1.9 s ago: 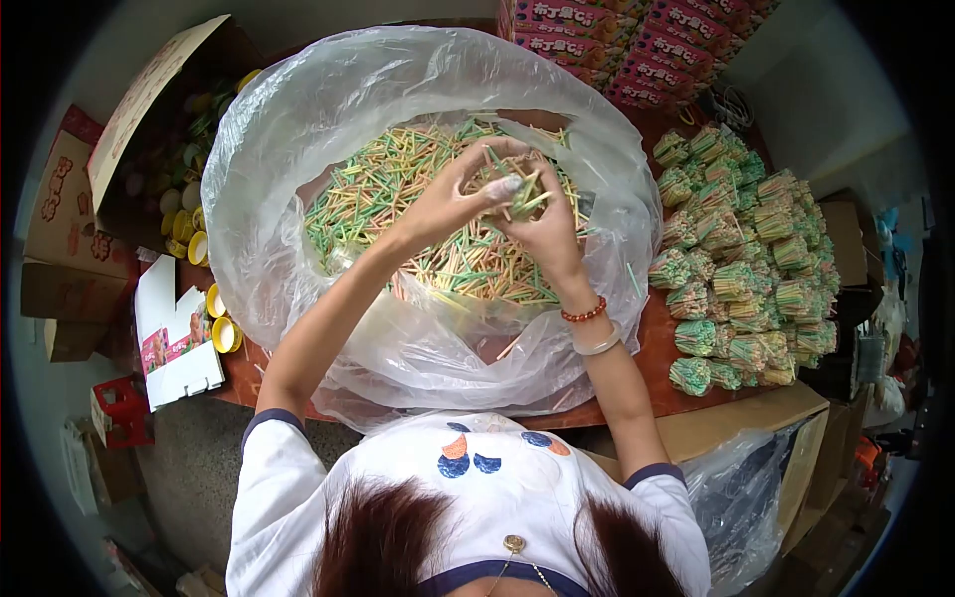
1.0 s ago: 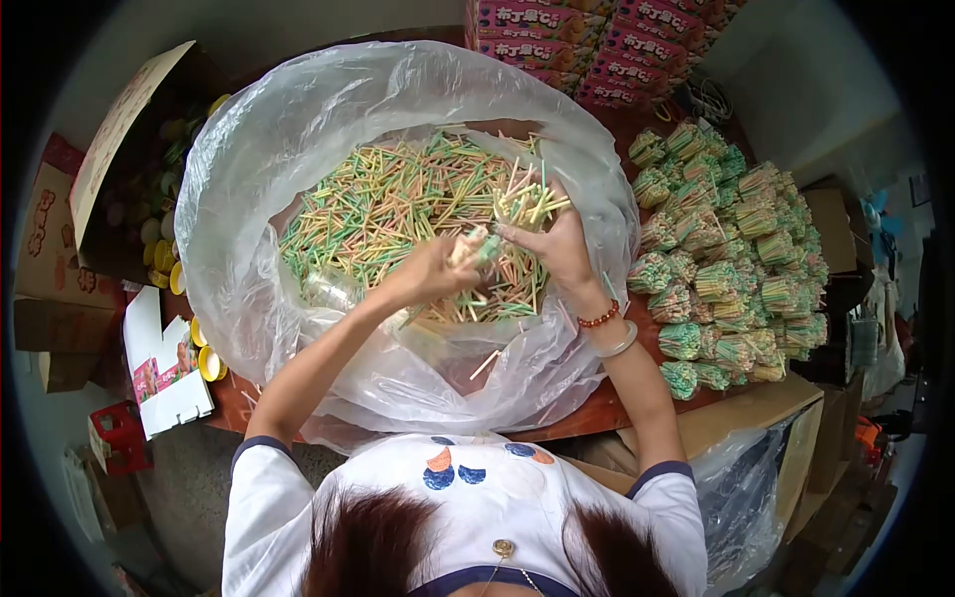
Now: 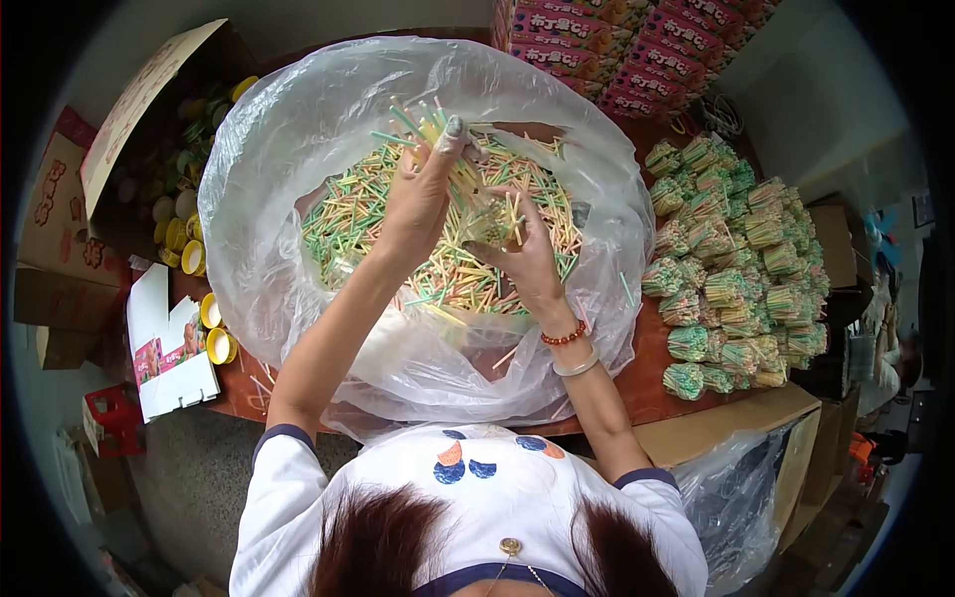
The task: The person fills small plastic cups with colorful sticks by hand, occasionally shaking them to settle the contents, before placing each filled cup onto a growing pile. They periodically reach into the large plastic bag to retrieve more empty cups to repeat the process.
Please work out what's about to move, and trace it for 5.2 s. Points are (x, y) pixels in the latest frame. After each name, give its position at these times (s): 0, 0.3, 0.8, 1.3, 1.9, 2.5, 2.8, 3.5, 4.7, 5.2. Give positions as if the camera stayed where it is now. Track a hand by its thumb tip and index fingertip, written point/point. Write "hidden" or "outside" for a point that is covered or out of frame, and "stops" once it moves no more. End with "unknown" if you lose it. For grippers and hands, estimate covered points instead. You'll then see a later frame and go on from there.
small clear plastic cup: (494, 224) (499, 230) (504, 226) (519, 233) (515, 237) (510, 236) (516, 234) (509, 238) (518, 258) (681, 160)
left hand: (453, 132)/(467, 136) (503, 191)/(500, 180) (501, 175)/(521, 180) (491, 223)/(505, 196) (509, 261)/(533, 208) (485, 242)/(499, 208) (488, 225)/(499, 175) (485, 245)/(491, 229) (500, 254)/(504, 240) (413, 213)/(416, 187)
right hand: (465, 248)/(488, 195) (468, 254)/(488, 199) (476, 249)/(498, 188) (489, 248)/(514, 198) (496, 243)/(512, 203) (484, 243)/(522, 204) (485, 241)/(534, 200) (477, 248)/(522, 202) (485, 264)/(540, 213) (671, 155)/(702, 142)

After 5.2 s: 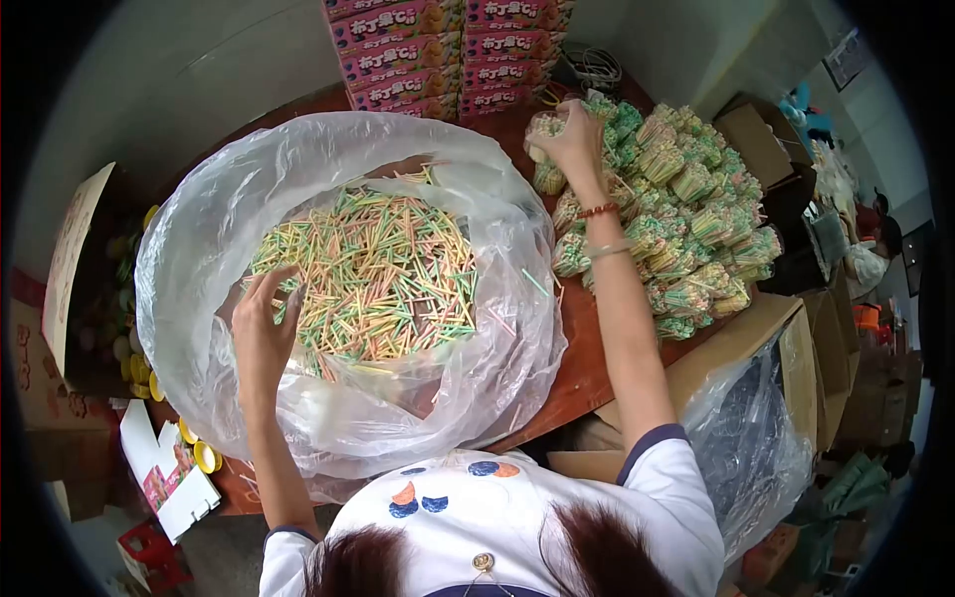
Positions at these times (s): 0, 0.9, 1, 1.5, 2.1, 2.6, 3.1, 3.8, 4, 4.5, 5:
small clear plastic cup: (276, 356) (278, 344) (295, 329) (394, 354) (388, 410) (359, 162) (392, 323) (379, 327) (384, 307) (431, 294) (433, 321)
large plastic bag of colorful sticks: (352, 296) (352, 296) (352, 296) (325, 303) (305, 334) (332, 311) stops
left hand: (297, 295)/(292, 272) (286, 360)/(265, 314) (262, 347)/(260, 306) (237, 394)/(251, 356) (271, 435)/(265, 363) (328, 316)/(324, 253) (332, 325)/(332, 301) (361, 310)/(344, 280) (310, 297)/(331, 251) (359, 330)/(375, 253) (389, 356)/(378, 304)
right hand: (532, 134)/(559, 107) (293, 374)/(284, 316) (292, 352)/(295, 300) (385, 368)/(390, 330) (388, 433)/(382, 384) (338, 184)/(368, 135) (388, 348)/(389, 298) (356, 347)/(362, 289) (361, 333)/(371, 277) (416, 314)/(419, 271) (423, 340)/(424, 294)

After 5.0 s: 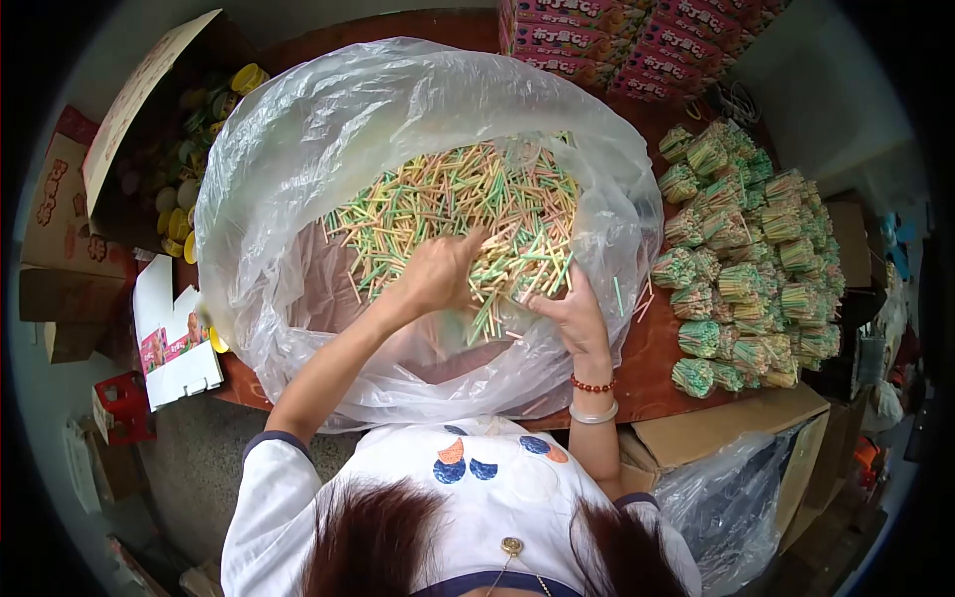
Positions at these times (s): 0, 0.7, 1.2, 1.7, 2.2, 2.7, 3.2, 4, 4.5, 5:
small clear plastic cup: (537, 281) (496, 249) (485, 249) (503, 226) (493, 227) (476, 243) (485, 239) (497, 258) stops
left hand: (470, 297)/(478, 240) (439, 194)/(448, 172) (486, 223)/(481, 190) (403, 246)/(403, 181) (392, 223)/(385, 188) (444, 199)/(454, 189) (491, 231)/(488, 183) (461, 250)/(468, 222) (457, 236)/(465, 218) (428, 208)/(427, 185)
right hand: (521, 295)/(536, 249) (473, 260)/(488, 216) (456, 269)/(485, 217) (490, 249)/(506, 193) (479, 249)/(489, 196) (456, 268)/(488, 222) (452, 249)/(506, 189) (466, 264)/(523, 214) (465, 276)/(536, 216) (472, 272)/(524, 222)

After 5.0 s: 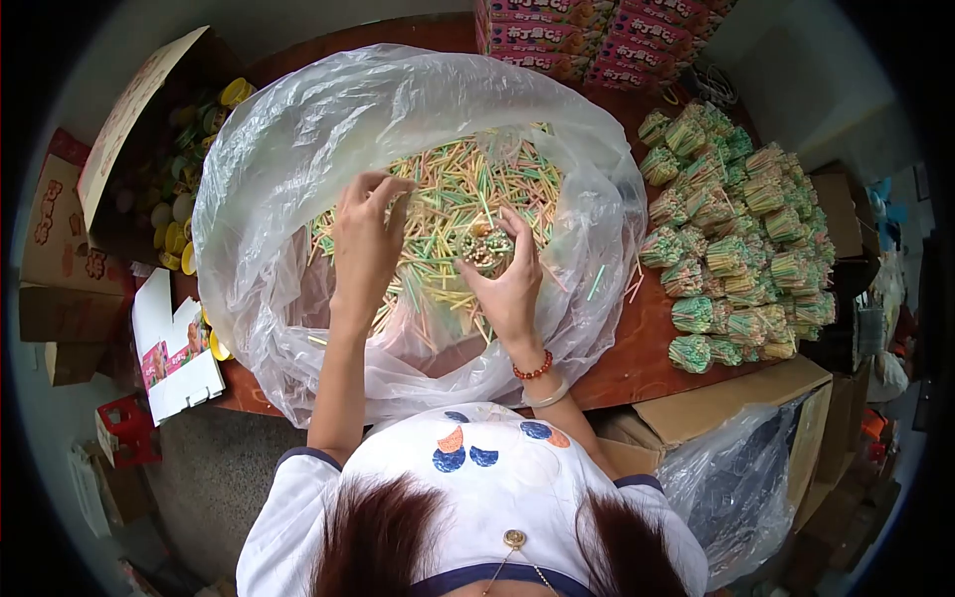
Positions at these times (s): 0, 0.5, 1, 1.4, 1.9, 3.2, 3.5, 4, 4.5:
small clear plastic cup: (486, 249) (498, 259) (591, 210) (749, 109) (715, 100) hidden hidden hidden hidden
small clear plastic cup: (503, 146) (503, 146) (503, 146) (503, 146) (505, 146) (560, 187) (625, 270) (589, 271) (651, 65)
large plastic bag of colorful sticks: (419, 233) (419, 233) (419, 233) (419, 233) (419, 233) (419, 233) (419, 233) (411, 236) (405, 210)
left hand: (415, 200)/(413, 178) (464, 251)/(488, 226) (445, 207)/(459, 176) (368, 238)/(377, 212) (512, 161)/(494, 115) (389, 171)/(383, 164) (196, 357)/(195, 355) (261, 264)/(226, 245) (202, 146)/(174, 127)
right hand: (461, 261)/(508, 208) (472, 276)/(532, 201) (565, 222)/(615, 168) (735, 102)/(763, 103) (695, 80)/(710, 89) (540, 190)/(565, 163) (599, 280)/(626, 250) (596, 253)/(565, 234) (693, 106)/(629, 56)

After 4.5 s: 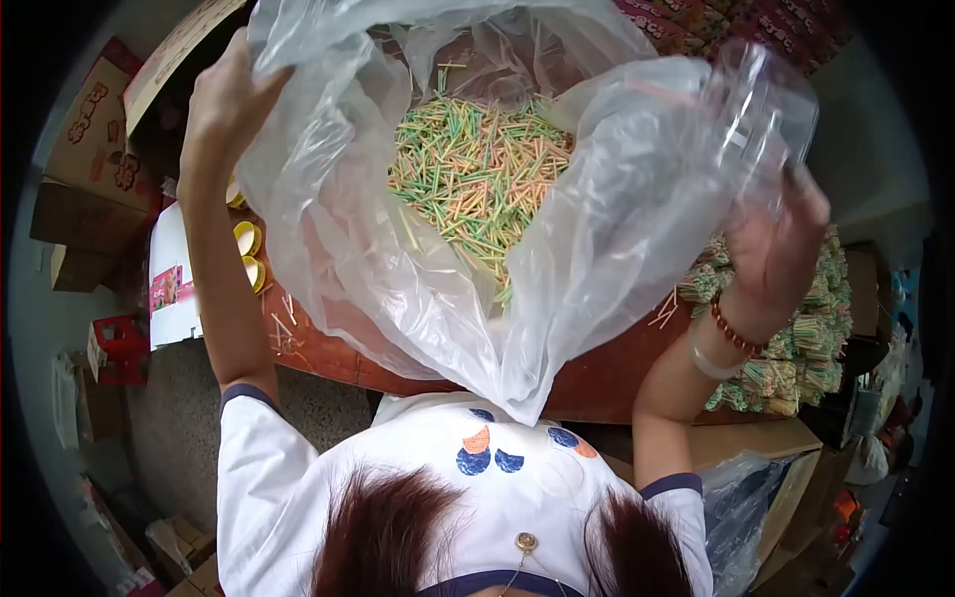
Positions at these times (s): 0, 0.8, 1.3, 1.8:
small clear plastic cup: (758, 119) (719, 285) (602, 289) (628, 255)
large plastic bag of colorful sticks: (477, 187) (485, 219) (489, 210) (489, 210)
left hand: (290, 66)/(261, 40) (420, 231)/(420, 214) (273, 287)/(268, 278) (501, 224)/(560, 160)
right hand: (789, 166)/(742, 105) (673, 304)/(728, 244) (574, 313)/(608, 265) (596, 258)/(648, 248)

